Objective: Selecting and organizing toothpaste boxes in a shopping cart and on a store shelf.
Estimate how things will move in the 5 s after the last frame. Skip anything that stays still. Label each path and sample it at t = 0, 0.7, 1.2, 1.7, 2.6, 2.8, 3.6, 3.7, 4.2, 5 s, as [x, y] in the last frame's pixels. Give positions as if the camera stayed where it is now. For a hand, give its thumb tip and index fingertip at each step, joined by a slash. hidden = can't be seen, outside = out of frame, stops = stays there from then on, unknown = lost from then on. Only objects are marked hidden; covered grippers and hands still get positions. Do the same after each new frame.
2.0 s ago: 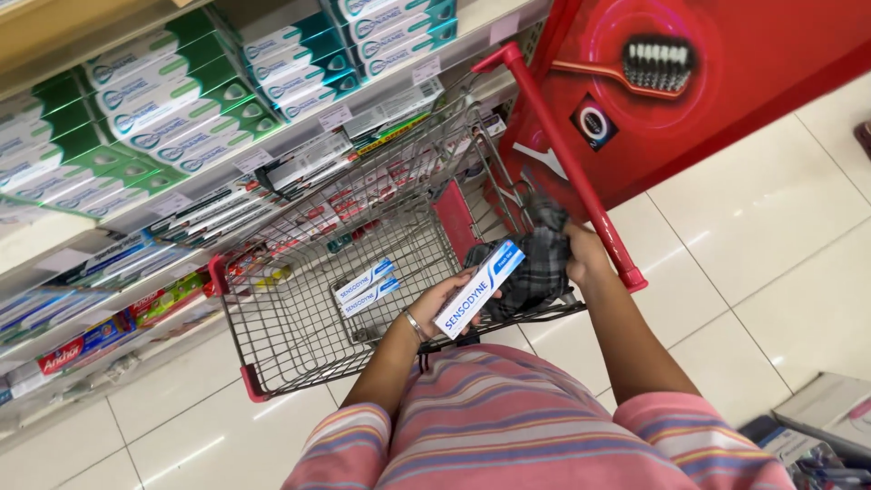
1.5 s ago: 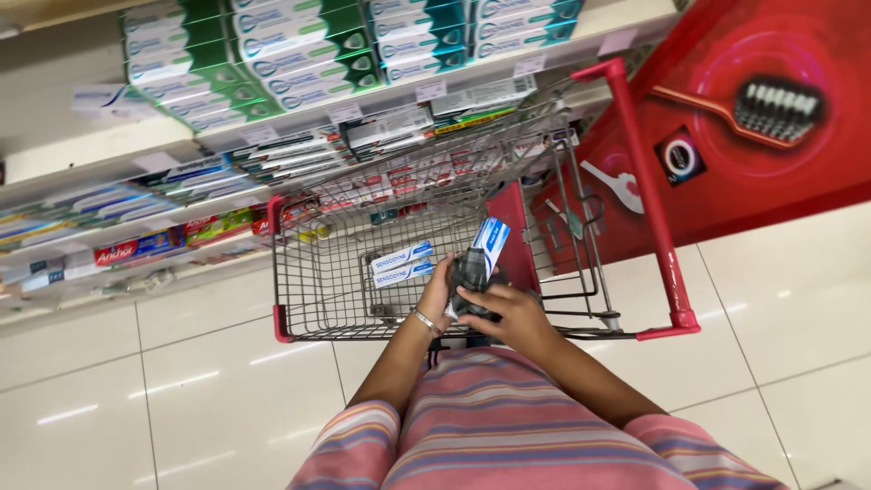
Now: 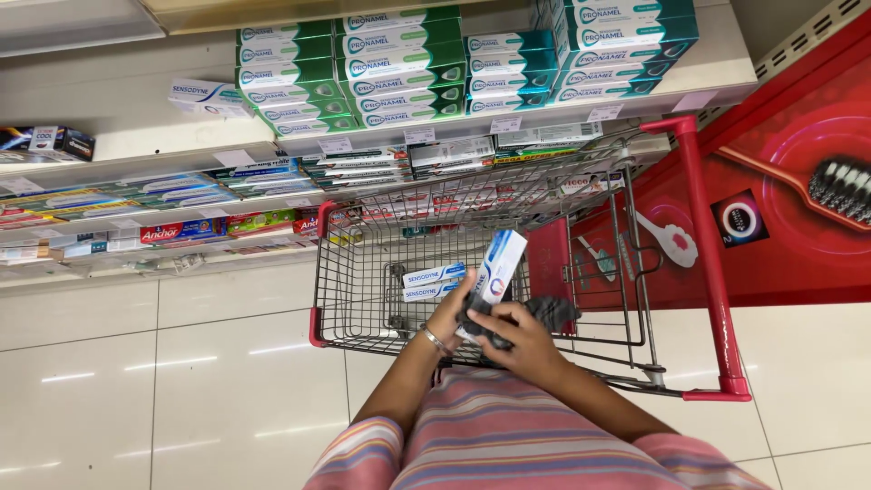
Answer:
white and blue Sensodyne toothpaste box: [493, 279] [491, 287] [487, 293] [485, 292] [476, 285] [479, 309] [616, 322] [629, 323] [612, 320] outside
dark gray plaid cloth: [524, 316] [504, 306] [516, 305] [506, 309] [497, 322] [510, 314] [643, 315] [669, 306] [636, 319] [636, 319]
left hand: [468, 270]/[495, 287] [472, 281]/[491, 288] [479, 283]/[498, 286] [468, 280]/[486, 286] [463, 278]/[485, 282] [468, 282]/[492, 294] [614, 325]/[627, 309] [623, 323]/[631, 314] [609, 322]/[607, 318] outside
right hand: [479, 344]/[473, 317] [494, 305]/[491, 274] [511, 270]/[512, 241] [490, 308]/[489, 293] [478, 350]/[461, 331] [502, 282]/[497, 253] [685, 287]/[712, 273] [689, 310]/[711, 293] [665, 318]/[683, 295] outside

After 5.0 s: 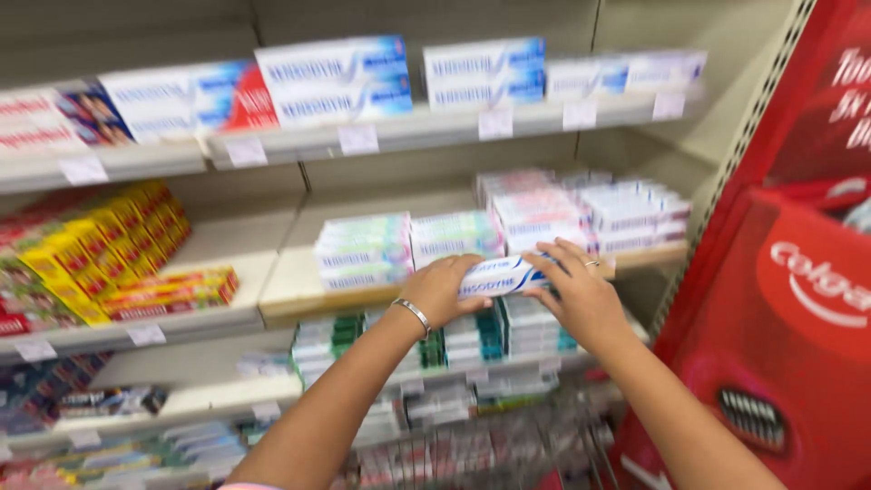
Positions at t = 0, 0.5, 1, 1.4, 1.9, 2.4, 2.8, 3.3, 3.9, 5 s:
white and blue Sensodyne toothpaste box: [504, 276] [468, 107] [464, 82] [458, 98] [455, 98] outside hidden hidden hidden hidden
left hand: [488, 307]/[480, 266] [449, 145]/[445, 92] [449, 124]/[438, 77] [443, 110]/[438, 92] [440, 108]/[434, 75] [414, 308]/[411, 270] outside outside outside outside
right hand: [527, 294]/[527, 256] [489, 133]/[496, 88] [487, 104]/[485, 59] [484, 96]/[480, 78] [477, 107]/[472, 63] [427, 301]/[420, 261] outside outside outside outside

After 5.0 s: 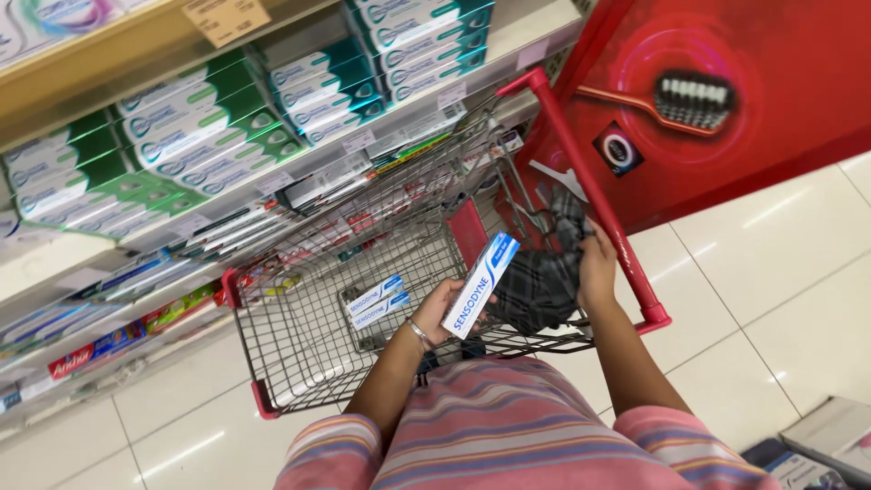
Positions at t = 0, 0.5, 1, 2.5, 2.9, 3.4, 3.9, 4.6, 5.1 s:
white and blue Sensodyne toothpaste box: [480, 284] [456, 293] [436, 301] [427, 301] [413, 303] [421, 312] [419, 314] [413, 312] [402, 305]
dark gray plaid cloth: [542, 272] [466, 299] [461, 305] [449, 313] [435, 316] [436, 323] [434, 325] [437, 316] [427, 328]
left hand: [460, 281]/[490, 285] [428, 283]/[457, 293] [425, 291]/[441, 292] [412, 294]/[437, 293] [398, 297]/[422, 299] [404, 304]/[421, 296] [396, 302]/[422, 299] [396, 303]/[423, 309] [387, 300]/[419, 298]
right hand: [583, 239]/[577, 218] [456, 298]/[466, 283] [448, 280]/[444, 262] [432, 257]/[426, 233] [421, 295]/[407, 272] [427, 311]/[411, 293] [421, 292]/[405, 270] [426, 319]/[410, 305] [427, 342]/[406, 324]

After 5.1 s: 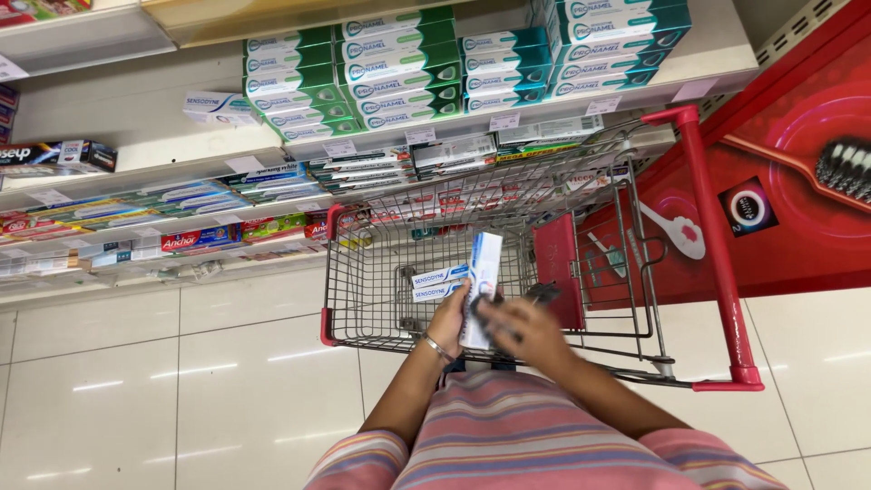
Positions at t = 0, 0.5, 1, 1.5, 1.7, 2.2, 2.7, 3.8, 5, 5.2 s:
white and blue Sensodyne toothpaste box: [480, 289] [546, 313] [620, 320] [637, 263] [632, 197] outside hidden outside hidden hidden
dark gray plaid cloth: [506, 313] [608, 294] [602, 300] [625, 317] stops
left hand: [466, 281]/[494, 290] [561, 324]/[567, 300] [638, 333]/[642, 313] [607, 290]/[619, 245] [591, 224]/[613, 174] unknown
right hand: [495, 329]/[485, 304] [623, 265]/[642, 255] [654, 317]/[656, 304] [657, 263]/[666, 233] [651, 206]/[665, 172] outside unknown

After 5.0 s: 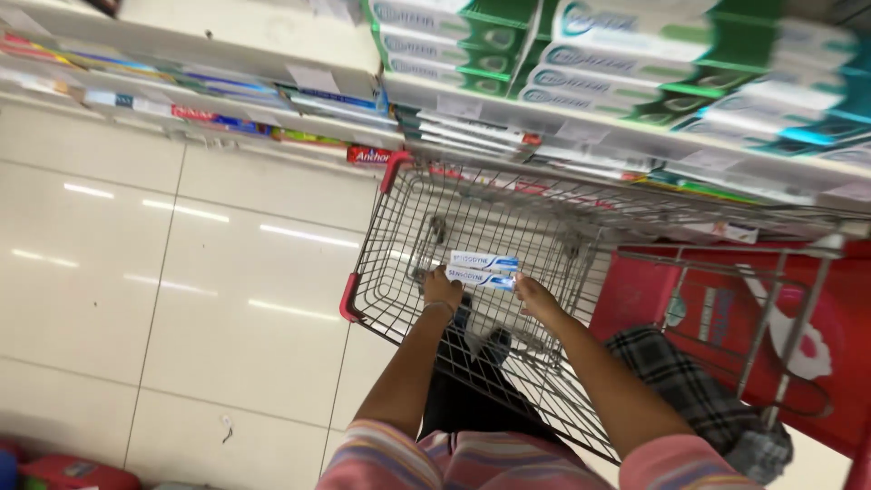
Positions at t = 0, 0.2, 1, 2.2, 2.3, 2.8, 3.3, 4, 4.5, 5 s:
white and blue Sensodyne toothpaste box: [482, 278] [484, 266] [517, 267] [671, 374] [662, 366] [636, 370] [630, 360] [624, 340] [624, 338] [612, 343]
dark gray plaid cloth: [694, 397] [694, 397] [694, 397] [700, 379] [711, 372] [666, 356] [650, 366] [627, 350] [606, 351] [636, 346]
left hand: [456, 280]/[442, 263] [466, 276]/[449, 260] [480, 246]/[484, 253] [623, 321]/[633, 350] [613, 307]/[626, 335] [594, 300]/[608, 328] [597, 304]/[599, 318] [578, 290]/[591, 304] [572, 288]/[591, 301] [566, 291]/[585, 307]
right hand: [519, 274]/[514, 279] [516, 281]/[525, 279] [549, 263]/[549, 273] [755, 384]/[768, 366] [718, 379]/[725, 347] [662, 318]/[689, 302] [648, 321]/[671, 299] [579, 364]/[585, 340] [572, 369]/[580, 343] [580, 363]/[592, 337]

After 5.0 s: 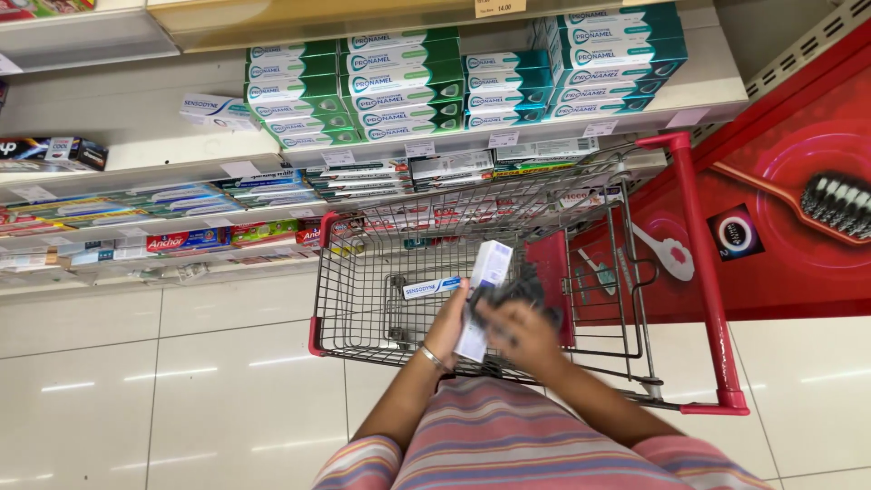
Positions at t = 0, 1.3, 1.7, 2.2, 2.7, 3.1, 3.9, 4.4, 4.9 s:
white and blue Sensodyne toothpaste box: [483, 301] [509, 326] [610, 321] [596, 327] [572, 154] outside outside outside hidden
dark gray plaid cloth: [514, 302] [543, 323] [652, 331] [618, 342] [618, 342] hidden hidden hidden hidden
left hand: [464, 286]/[491, 297] [506, 302]/[522, 315] [614, 318]/[633, 322] [596, 323]/[607, 319] [507, 118]/[539, 140] outside outside outside unknown
right hand: [487, 337]/[480, 308] [541, 300]/[553, 281] [677, 324]/[693, 319] [662, 320]/[674, 300] [613, 176]/[621, 128] outside outside outside unknown

